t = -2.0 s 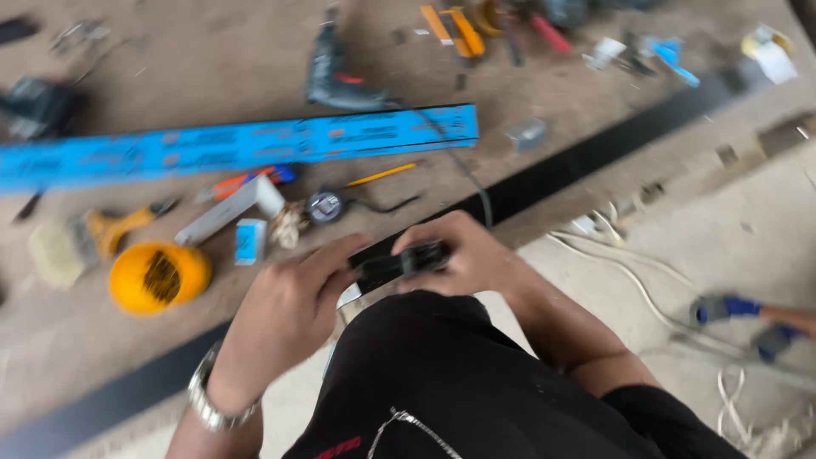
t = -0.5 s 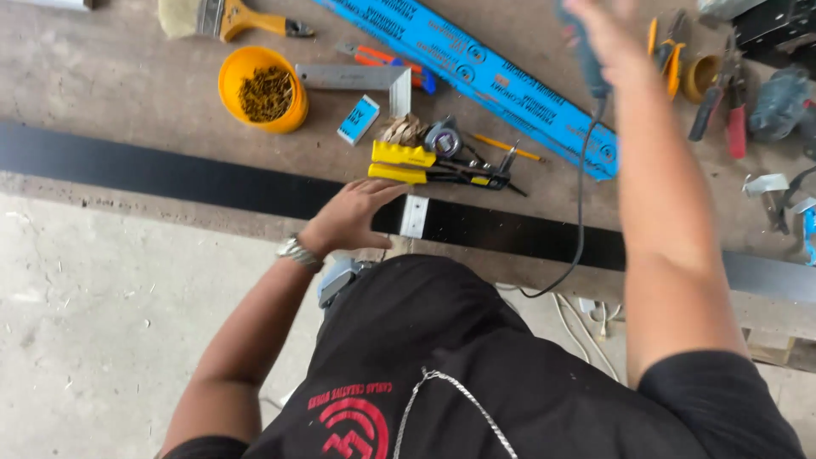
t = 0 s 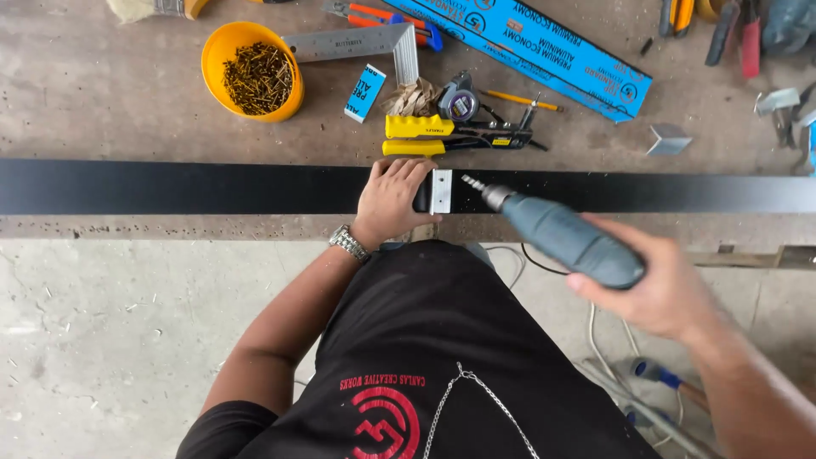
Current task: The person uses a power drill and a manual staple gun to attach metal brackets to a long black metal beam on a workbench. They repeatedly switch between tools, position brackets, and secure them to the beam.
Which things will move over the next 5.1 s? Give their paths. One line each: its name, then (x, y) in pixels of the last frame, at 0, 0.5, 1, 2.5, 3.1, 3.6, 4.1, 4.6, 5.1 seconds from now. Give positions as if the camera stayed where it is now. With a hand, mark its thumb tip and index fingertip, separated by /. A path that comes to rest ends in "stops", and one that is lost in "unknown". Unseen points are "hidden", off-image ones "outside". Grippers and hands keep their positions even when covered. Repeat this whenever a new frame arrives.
yellow-handled rivet gun: (453, 134) (453, 134) (453, 134) (453, 134) (452, 136) (761, 196) (600, 247) (514, 289) (497, 271)
corded power drill: (567, 238) (513, 246) (486, 217) outside (599, 14) stops
left hand: (443, 221)/(434, 166) (442, 220)/(433, 165) (432, 222)/(434, 167) (330, 127)/(323, 99) (433, 170)/(438, 153) (665, 223)/(713, 150) (616, 299)/(601, 253) (508, 244)/(490, 241) (491, 235)/(484, 229)
right hand: (577, 282)/(588, 218) (523, 283)/(529, 228) (487, 260)/(495, 207) outside (504, 140)/(523, 131) (755, 226)/outside (559, 266)/(560, 251) (522, 362)/(525, 347) (502, 335)/(494, 292)

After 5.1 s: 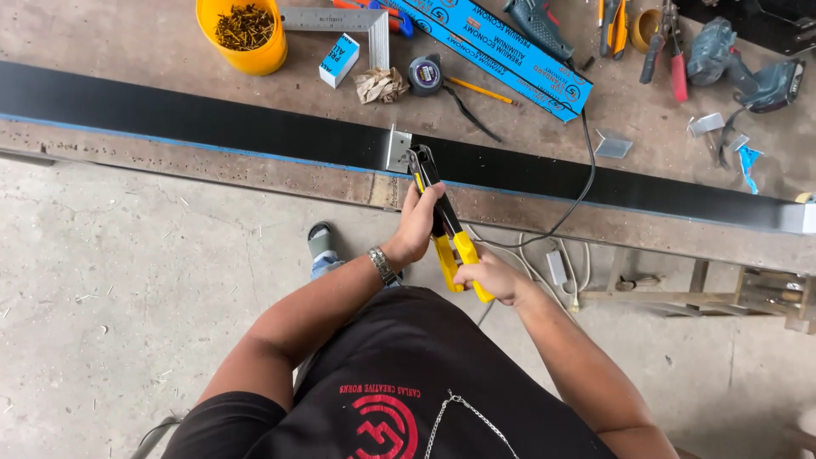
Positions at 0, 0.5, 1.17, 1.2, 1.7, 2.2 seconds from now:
yellow-handled rivet gun: (446, 223) (433, 210) (443, 211) stops
left hand: (442, 187)/(439, 189) (435, 188)/(432, 195) (416, 145)/(441, 175) (413, 149)/(438, 177) (414, 161)/(440, 187) (429, 166)/(444, 180)
right hand: (446, 280)/(444, 248) (432, 262)/(434, 243) (426, 254)/(434, 260) (426, 250)/(435, 253) (434, 249)/(439, 251) (450, 249)/(463, 243)

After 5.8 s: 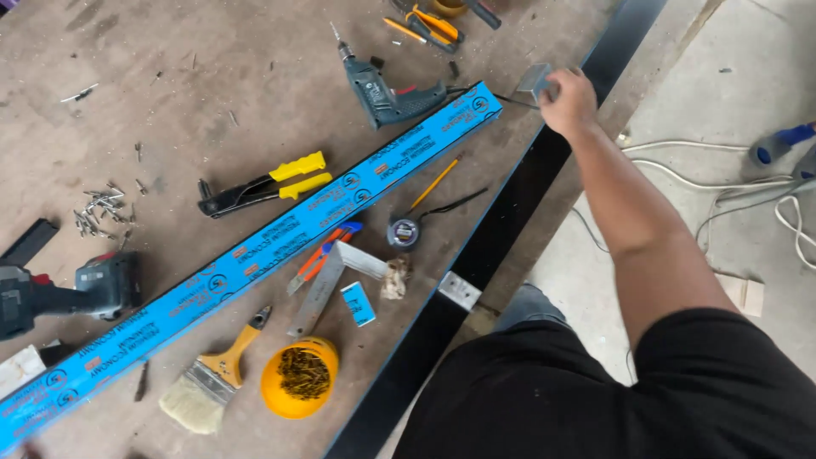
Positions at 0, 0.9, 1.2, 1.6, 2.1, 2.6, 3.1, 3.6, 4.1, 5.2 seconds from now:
black metal beam with brackets: (462, 288) (462, 288) (462, 288) (462, 288) (462, 288) (462, 288) (433, 284) (384, 241) stops
black metal beam with blue wrap: (242, 264) (242, 264) (242, 264) (242, 264) (242, 264) (194, 283) (192, 282) (192, 282) (192, 282) (215, 327)
small aluminum angle bracket: (537, 84) (491, 143) (500, 158) (512, 99) (520, 16) (521, 8) stops
yellow cup of screws: (300, 377) (300, 377) (300, 377) (300, 377) (299, 385) (255, 377) (227, 360) stops
left hand: outside (473, 130)/(477, 120) (496, 128)/(510, 123) (563, 105)/(506, 130) (348, 364)/(328, 370) (299, 370)/(257, 367) (387, 391)/(344, 352) (338, 348)/(293, 312) (330, 339)/(287, 315) (111, 420)/(168, 384)
right hand: (543, 88)/(547, 77) (528, 148)/(526, 120) (525, 160)/(511, 123) (538, 104)/(518, 73) (511, 26)/outside (419, 121)/(395, 109) (422, 162)/(410, 135) (479, 145)/(468, 131) (472, 155)/(465, 132) (400, 242)/(361, 186)

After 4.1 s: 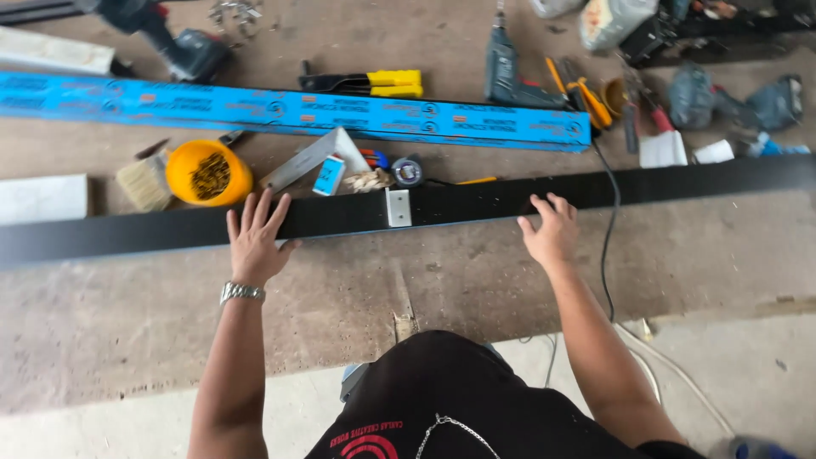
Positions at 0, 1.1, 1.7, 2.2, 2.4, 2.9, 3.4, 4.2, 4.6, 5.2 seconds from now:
black metal beam with blue wrap: (281, 111) (229, 153) (268, 297) (306, 299) (361, 294) (379, 260) (387, 279) (443, 272) (463, 271) (449, 272)
left hand: (298, 240)/(287, 195) (115, 138)/(170, 155) (100, 318)/(133, 309) (311, 332)/(295, 268) (350, 319)/(343, 272) (420, 288)/(431, 241) (457, 290)/(451, 249) (561, 281)/(558, 242) (602, 272)/(610, 233) (620, 268)/(620, 229)
right hand: (522, 219)/(533, 197) (409, 217)/(422, 152) (423, 320)/(425, 260) (427, 286)/(438, 242) (598, 235)/(627, 224) (680, 261)/(662, 256) (680, 229)/(681, 224) (682, 235)/(679, 233) (691, 248)/(690, 258) (617, 266)/(654, 257)

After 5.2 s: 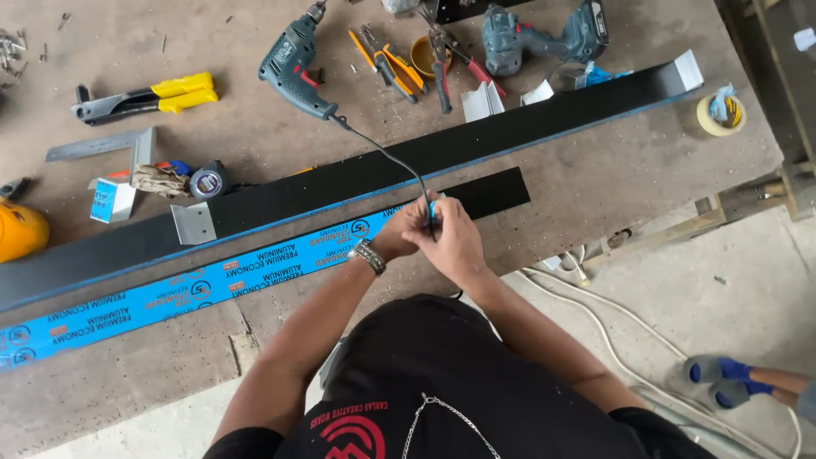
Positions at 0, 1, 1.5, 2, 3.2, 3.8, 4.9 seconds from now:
black metal beam with blue wrap: (242, 274) (216, 283) (129, 304) (89, 322) outside outside outside
blue protective film: (261, 268) (249, 273) (266, 255) hidden outside outside outside
left hand: (439, 231)/(433, 191) (418, 234)/(428, 215) (216, 282)/(209, 256) unknown
right hand: (411, 233)/(438, 217) (532, 152)/(531, 143) (408, 245)/(410, 195) (402, 236)/(398, 191) (91, 346)/(91, 285) outside outside

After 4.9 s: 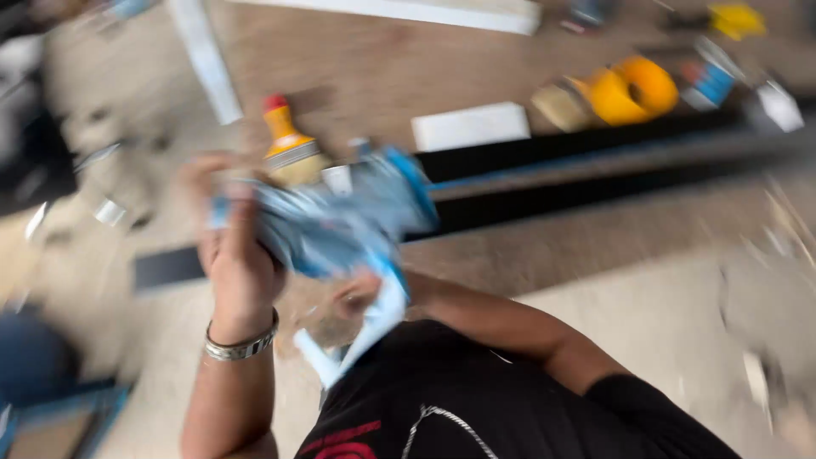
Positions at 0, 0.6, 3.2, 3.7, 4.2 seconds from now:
black metal beam with blue wrap: (510, 204) (510, 204) outside outside outside
blue protective film: (338, 229) (519, 323) outside outside outside
left hand: (255, 207)/(249, 175) (506, 325)/(513, 282) outside outside outside
right hand: (350, 231)/(316, 242) (462, 372)/(526, 326) outside outside outside

